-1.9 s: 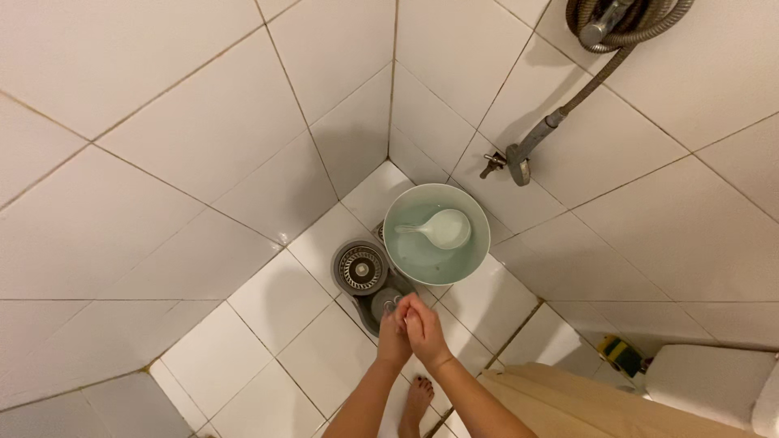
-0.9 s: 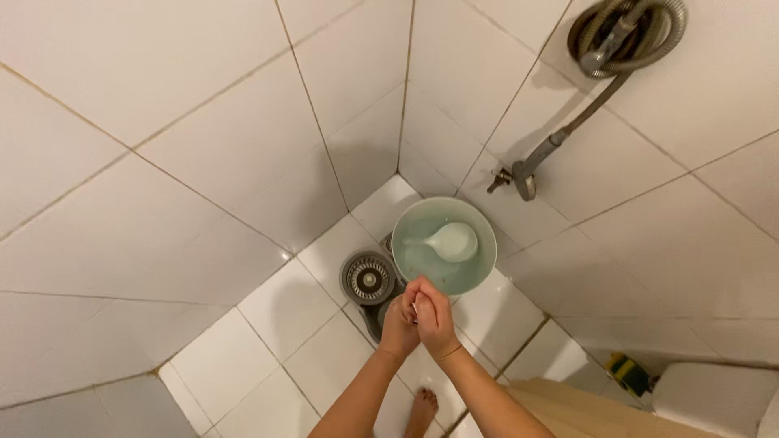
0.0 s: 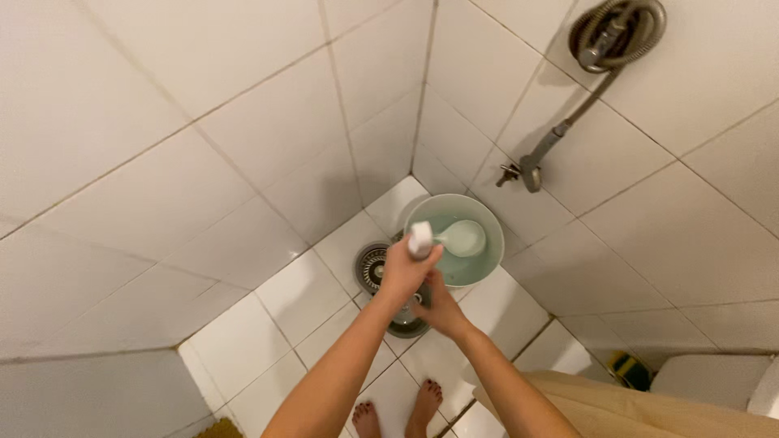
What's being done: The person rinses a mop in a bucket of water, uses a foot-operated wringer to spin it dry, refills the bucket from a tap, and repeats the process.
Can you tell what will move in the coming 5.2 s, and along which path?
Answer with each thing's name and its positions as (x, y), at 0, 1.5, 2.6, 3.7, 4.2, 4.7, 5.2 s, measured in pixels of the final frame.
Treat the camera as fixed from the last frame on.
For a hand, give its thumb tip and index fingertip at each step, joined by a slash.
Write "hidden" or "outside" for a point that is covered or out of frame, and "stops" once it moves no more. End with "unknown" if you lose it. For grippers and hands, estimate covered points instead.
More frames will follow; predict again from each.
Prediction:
spin mop with grey handle: (416, 270) (387, 218) (414, 224) (412, 226) (392, 263) (354, 263) (276, 219)
left hand: (438, 251)/(428, 249) (400, 196)/(393, 185) (432, 225)/(408, 199) (424, 223)/(417, 200) (407, 256)/(400, 248) (367, 249)/(358, 245) (241, 179)/(232, 191)
right hand: (416, 306)/(421, 270) (382, 234)/(380, 228) (396, 230)/(391, 212) (391, 234)/(396, 215) (386, 273)/(383, 257) (376, 274)/(373, 253) (281, 244)/(279, 212)

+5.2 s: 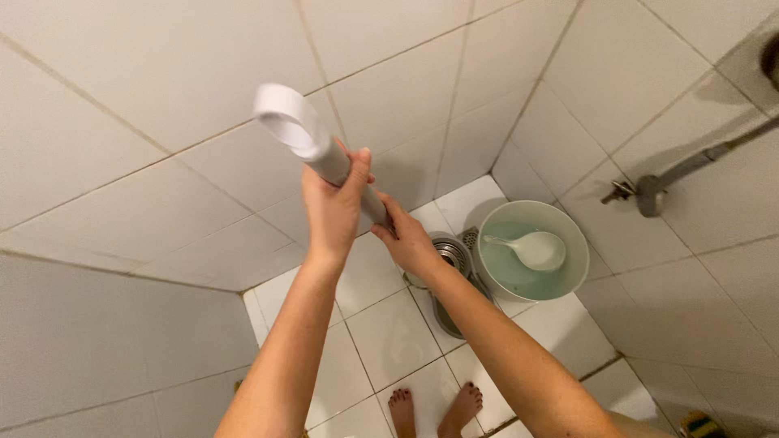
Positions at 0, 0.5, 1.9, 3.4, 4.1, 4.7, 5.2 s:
spin mop with grey handle: (369, 201) (299, 200) (288, 212) (311, 224) stops
grey mop bucket with wringer: (458, 280) (458, 280) (458, 280) (443, 281) (439, 260) stops
left hand: (366, 155)/(353, 166) (286, 143)/(278, 145) (299, 221)/(261, 211) (428, 317)/(427, 312) (424, 290)/(421, 285) (411, 287)/(409, 282) (403, 276)/(399, 267)
right hand: (374, 228)/(375, 194) (367, 273)/(372, 244) (402, 303)/(407, 281) (450, 320)/(447, 321) (447, 258)/(445, 258) (447, 248)/(447, 248) (432, 246)/(439, 247)

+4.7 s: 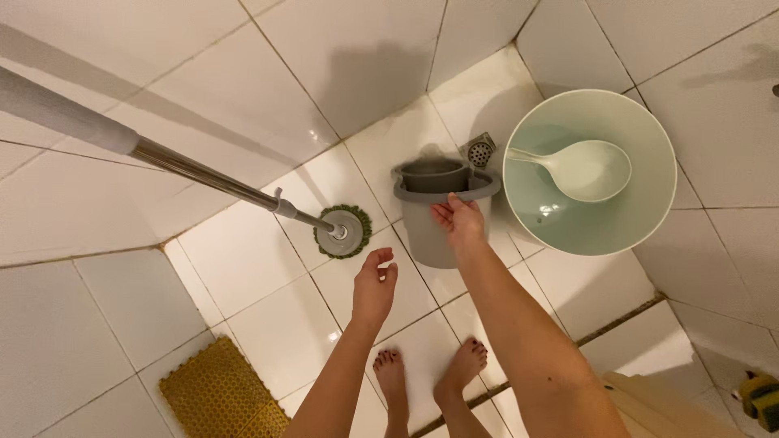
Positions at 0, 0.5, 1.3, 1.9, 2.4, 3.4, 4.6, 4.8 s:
grey mop bucket with wringer: (443, 204) (443, 209) (445, 143) (407, 183) (431, 189) (428, 219) (442, 192) (442, 192)
left hand: (394, 264)/(391, 253) (378, 251)/(373, 233) (354, 243)/(350, 223) (355, 264)/(352, 246) (355, 270)/(350, 253) (386, 281)/(382, 264) (517, 240)/(512, 221) (561, 217)/(556, 197)
right hand: (452, 194)/(451, 194) (429, 194)/(439, 195) (429, 180)/(433, 169) (412, 235)/(403, 226) (427, 237)/(421, 220) (456, 272)/(465, 276) (642, 147)/(620, 152) outside

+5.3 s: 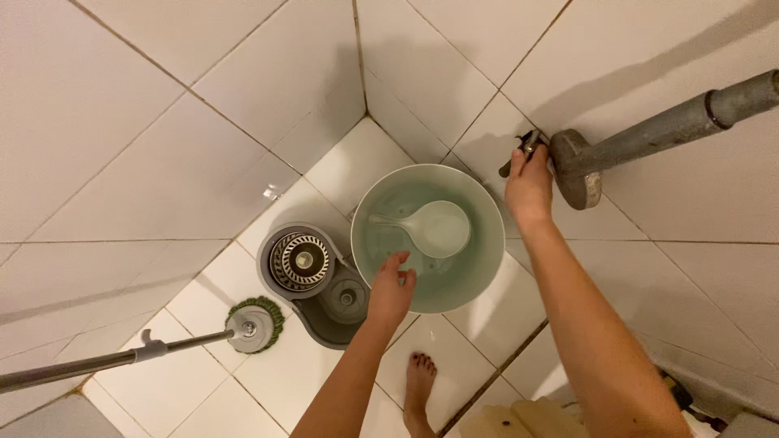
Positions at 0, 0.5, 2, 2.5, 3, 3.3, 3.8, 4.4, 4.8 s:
spin mop with grey handle: (97, 363) (97, 363) (97, 363) (97, 363) (97, 363) (97, 363) (97, 363) (97, 363) outside
white plastic water dipper: (432, 227) (432, 227) (390, 235) (376, 309) (398, 332) (406, 323) (382, 306) (420, 226) (438, 257)
left hand: (412, 271)/(407, 253) (387, 271)/(374, 246) (362, 283)/(354, 257) (305, 310)/(294, 290) (309, 340)/(301, 316) (320, 350)/(311, 327) (329, 346)/(317, 322) (229, 325)/(180, 322) outside
right hand: (516, 150)/(531, 149) (408, 247)/(402, 252) (411, 254)/(407, 266) (396, 333)/(389, 341) (411, 356)/(402, 369) (409, 352)/(407, 358) (378, 358)/(390, 344) (412, 263)/(429, 247) (246, 330)/(245, 303)

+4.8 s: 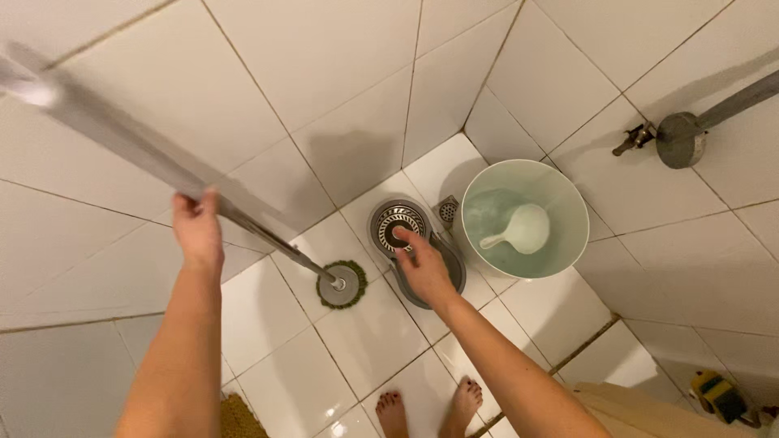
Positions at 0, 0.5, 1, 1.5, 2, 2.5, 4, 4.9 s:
spin mop with grey handle: (207, 198) (392, 202) (502, 229) (492, 268) (506, 249) (496, 289) (467, 271) (476, 274)
left hand: (214, 189)/(188, 179) (405, 241)/(387, 213) (506, 253)/(498, 206) (474, 278)/(495, 254) (501, 252)/(496, 246) (494, 290)/(490, 283) (495, 286)/(494, 268) (475, 291)/(482, 289)
right hand: (399, 248)/(399, 228) (352, 253)/(372, 153) (498, 191)/(532, 153) (474, 273)/(481, 250) (490, 245)/(502, 240) (488, 302)/(502, 297) (518, 260)/(499, 269) (493, 300)/(483, 309)

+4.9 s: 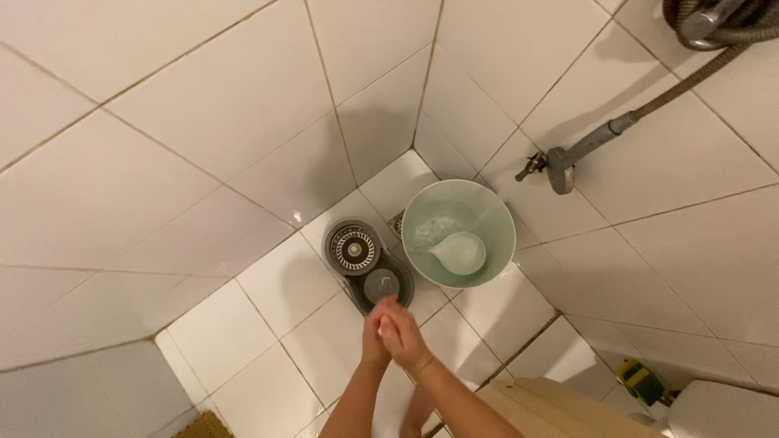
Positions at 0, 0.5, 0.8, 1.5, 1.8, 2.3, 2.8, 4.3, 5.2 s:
spin mop with grey handle: (383, 298) (389, 267) (388, 275) (384, 276) (383, 277) (380, 298) (387, 271) (326, 211) (339, 246)
left hand: (393, 310)/(401, 308) (415, 262)/(405, 247) (413, 274)/(404, 263) (408, 275)/(399, 269) (406, 276)/(397, 273) (399, 309)/(394, 298) (414, 258)/(407, 256) (356, 206)/(352, 206) (358, 249)/(354, 236)
right hand: (382, 321)/(379, 328) (392, 246)/(381, 262) (394, 260)/(384, 275) (392, 259)/(380, 270) (385, 265)/(373, 274) (395, 303)/(387, 306) (396, 219)/(376, 230) (321, 153)/(305, 172) (336, 238)/(327, 240)

